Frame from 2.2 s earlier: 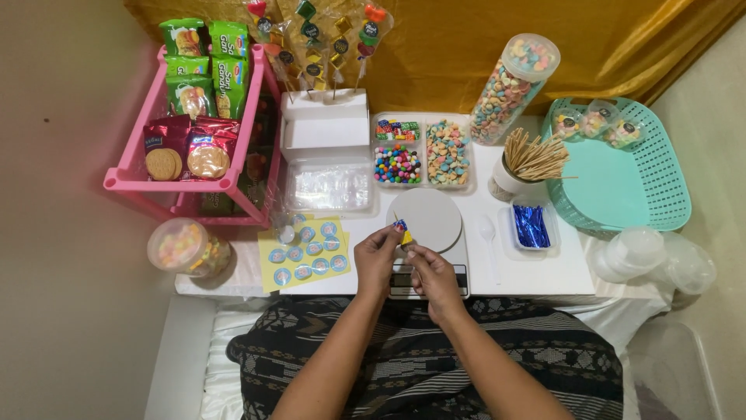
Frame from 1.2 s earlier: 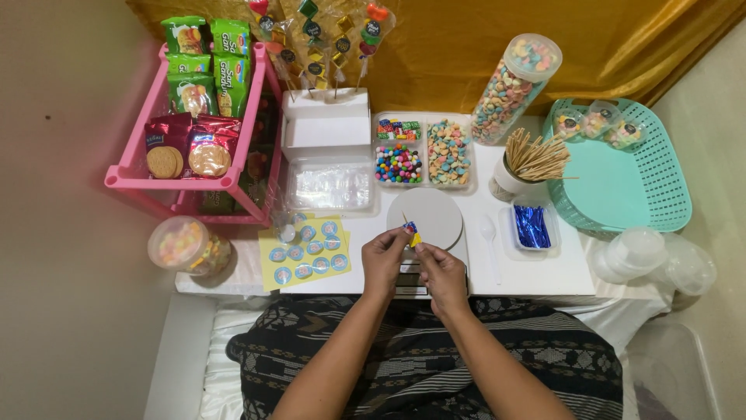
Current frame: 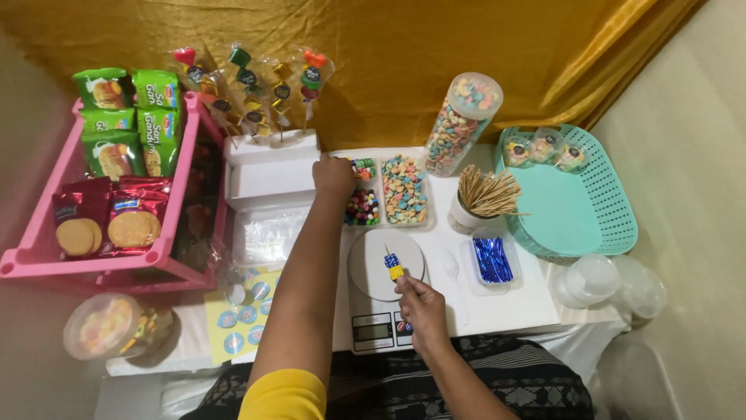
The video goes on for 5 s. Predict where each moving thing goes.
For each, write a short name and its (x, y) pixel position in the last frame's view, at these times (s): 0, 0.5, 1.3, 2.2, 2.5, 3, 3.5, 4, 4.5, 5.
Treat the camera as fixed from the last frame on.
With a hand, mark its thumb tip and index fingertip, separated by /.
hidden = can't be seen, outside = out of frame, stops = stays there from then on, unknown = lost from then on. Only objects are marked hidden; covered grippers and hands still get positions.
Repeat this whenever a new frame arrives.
wooden skewer with yellow and blue candies: (396, 272) (394, 269) (385, 277) (371, 289) stops
green wrapped candy cube: hidden hidden (350, 239) (353, 260) (353, 260) (361, 263) (363, 264) stops
left hand: (347, 175)/(341, 176) (345, 179)/(343, 176) (347, 244)/(351, 226) (349, 257)/(352, 246) (351, 261)/(354, 248) (362, 264)/(358, 259) (361, 266)/(360, 267) (363, 269)/(360, 269) stops
right hand: (400, 282)/(395, 278) (399, 278)/(393, 278) (390, 286)/(388, 281) (378, 298)/(377, 293) (377, 298)/(376, 292) (379, 297)/(378, 292) (380, 296)/(379, 291) (380, 296)/(379, 291) (380, 297)/(374, 295) (378, 296)/(374, 297)

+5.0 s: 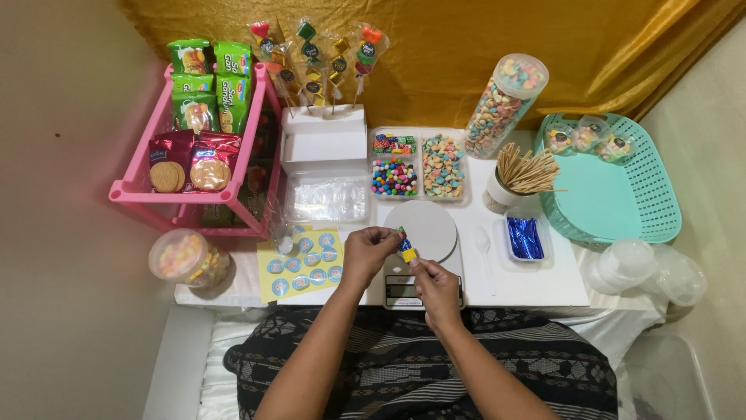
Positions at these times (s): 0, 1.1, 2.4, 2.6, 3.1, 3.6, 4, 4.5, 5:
wooden skewer with yellow and blue candies: (409, 254) (412, 250) (412, 252) (415, 250) (417, 250) (417, 250) (415, 250) (417, 251) (426, 245)
green wrapped candy cube: (401, 233) (404, 229) (403, 231) (405, 229) (407, 229) (407, 229) (406, 229) (407, 230) (419, 225)
small clear plastic bag: hidden hidden hidden hidden (334, 196) (337, 191) (350, 199) (367, 215) (382, 232)
left hand: (401, 237)/(398, 237) (397, 228)/(398, 230) (385, 226)/(387, 222) (337, 203)/(337, 189) (332, 206)/(333, 190) (336, 182)/(329, 181) (348, 179)/(344, 180) (359, 194)/(358, 197) (358, 232)/(378, 219)
right hand: (412, 259)/(408, 261) (416, 256)/(414, 255) (417, 258)/(414, 257) (419, 257)/(418, 255) (420, 258)/(420, 256) (420, 257)/(419, 255) (420, 258)/(419, 255) (420, 258)/(418, 255) (431, 254)/(431, 252)

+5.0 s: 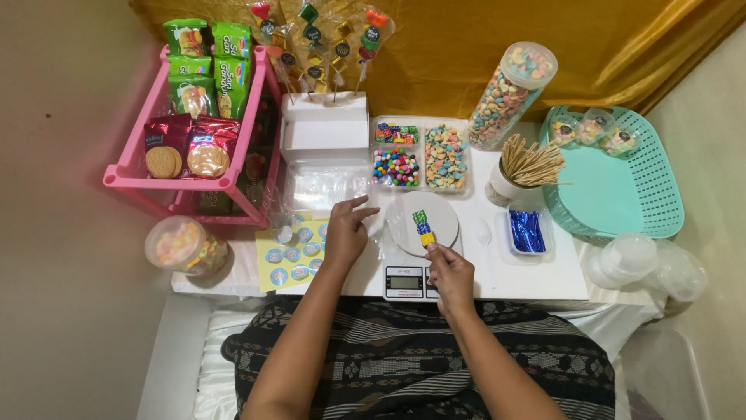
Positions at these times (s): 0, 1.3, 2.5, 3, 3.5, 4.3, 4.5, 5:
wooden skewer with yellow and blue candies: (427, 238) (410, 247) (408, 248) (409, 246) (406, 241) (385, 224) (385, 223) (391, 219)
green wrapped candy cube: (420, 217) (400, 228) (398, 228) (397, 226) (394, 221) (367, 208) (370, 205) (377, 199)
small clear plastic bag: (382, 224) (367, 228) (404, 226) (404, 230) (403, 232) (387, 228) (389, 226) (393, 223)
left hand: (357, 223)/(378, 210) (348, 198)/(349, 205) (403, 236)/(393, 219) (407, 243)/(395, 227) (405, 241)/(390, 220) (384, 226)/(368, 210) (390, 228)/(375, 213) (406, 239)/(388, 221)
right hand: (432, 247)/(432, 244) (414, 254)/(413, 251) (412, 255)/(409, 255) (416, 259)/(414, 262) (416, 254)/(417, 261) (412, 260)/(413, 258) (414, 260)/(415, 256) (420, 257)/(418, 253)

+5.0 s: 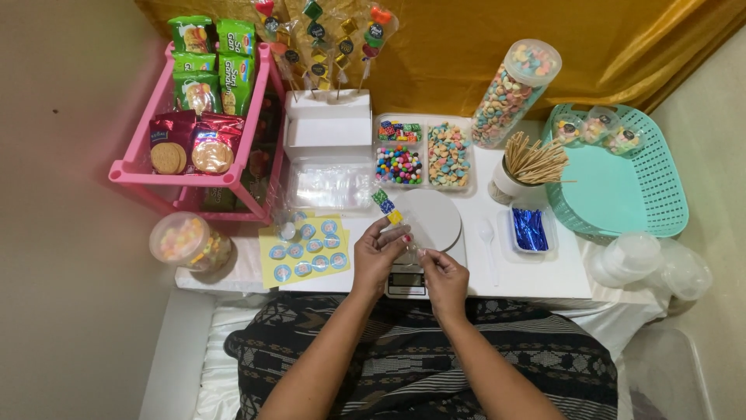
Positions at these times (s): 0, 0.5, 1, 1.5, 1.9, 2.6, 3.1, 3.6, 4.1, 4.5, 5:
wooden skewer with yellow and blue candies: (394, 217) (392, 221) (393, 220) (391, 219) (391, 219) (418, 242) (422, 244) (422, 245) (424, 243) stops
green wrapped candy cube: (380, 197) (376, 201) (378, 200) (379, 199) (380, 198) (420, 219) (428, 223) (428, 223) (429, 221) (421, 214) (422, 216)
small clear plastic bag: (396, 222) (395, 224) (396, 225) (395, 224) (395, 224) (418, 241) stops
left hand: (409, 237)/(391, 220) (396, 231)/(391, 225) (395, 229)/(394, 227) (395, 227)/(397, 227) (394, 226)/(394, 226) (415, 253)/(417, 252) (419, 256)/(420, 249) (418, 255)/(416, 250) (419, 255)/(418, 250) (414, 249)/(412, 245) (417, 250)/(414, 245)
right hand: (423, 255)/(421, 251) (419, 257)/(418, 254) (418, 257)/(416, 253) (417, 258)/(417, 252) (412, 259)/(411, 255) (423, 245)/(426, 230) (426, 242)/(429, 238) stops

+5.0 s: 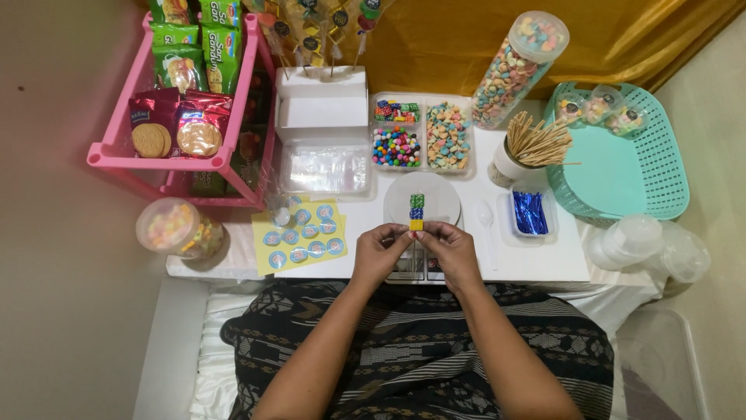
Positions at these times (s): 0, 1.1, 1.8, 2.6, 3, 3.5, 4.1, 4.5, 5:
wooden skewer with yellow and blue candies: (416, 225) (414, 223) (410, 211) (411, 223) (413, 229) (411, 227) (411, 225) (403, 221) (411, 226)
green wrapped candy cube: (417, 202) (414, 199) (409, 187) (411, 198) (411, 204) (413, 203) (411, 201) (400, 196) (410, 200)
left hand: (412, 237)/(409, 233) (409, 234)/(406, 232) (406, 223)/(402, 220) (406, 234)/(403, 232) (410, 242)/(407, 239) (409, 239)/(405, 236) (407, 238)/(404, 235) (399, 232)/(398, 233) (405, 236)/(404, 237)

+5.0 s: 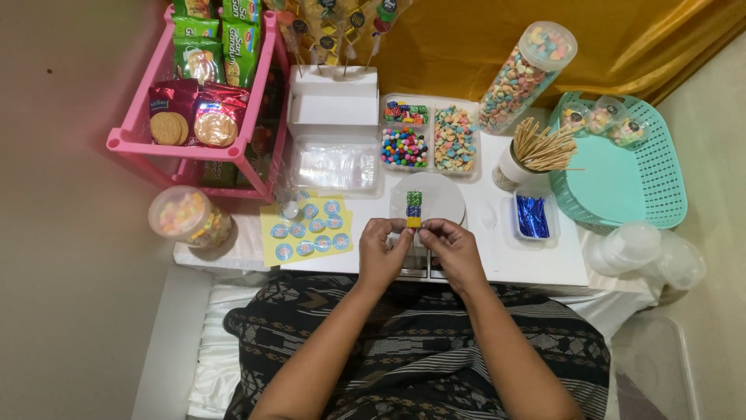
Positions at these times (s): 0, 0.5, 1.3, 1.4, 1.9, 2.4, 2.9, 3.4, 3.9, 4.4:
green wrapped candy cube: (414, 198) (416, 202) (418, 208) (418, 207) (427, 201) (422, 206) (419, 212) (419, 204) (422, 207) (421, 211)
left hand: (408, 233)/(407, 234) (411, 235)/(409, 232) (412, 245)/(410, 228) (413, 243)/(409, 226) (412, 240)/(408, 228) (416, 242)/(410, 232) (418, 248)/(414, 242) (415, 242)/(414, 243) (418, 245)/(419, 245) (419, 246)/(420, 247)
right hand: (418, 233)/(421, 227) (417, 236)/(422, 229) (414, 246)/(419, 244) (416, 243)/(418, 241) (420, 237)/(420, 234) (416, 240)/(419, 238) (416, 244)/(421, 240) (418, 241)/(417, 239) (415, 230)/(417, 224) (422, 222)/(422, 211)

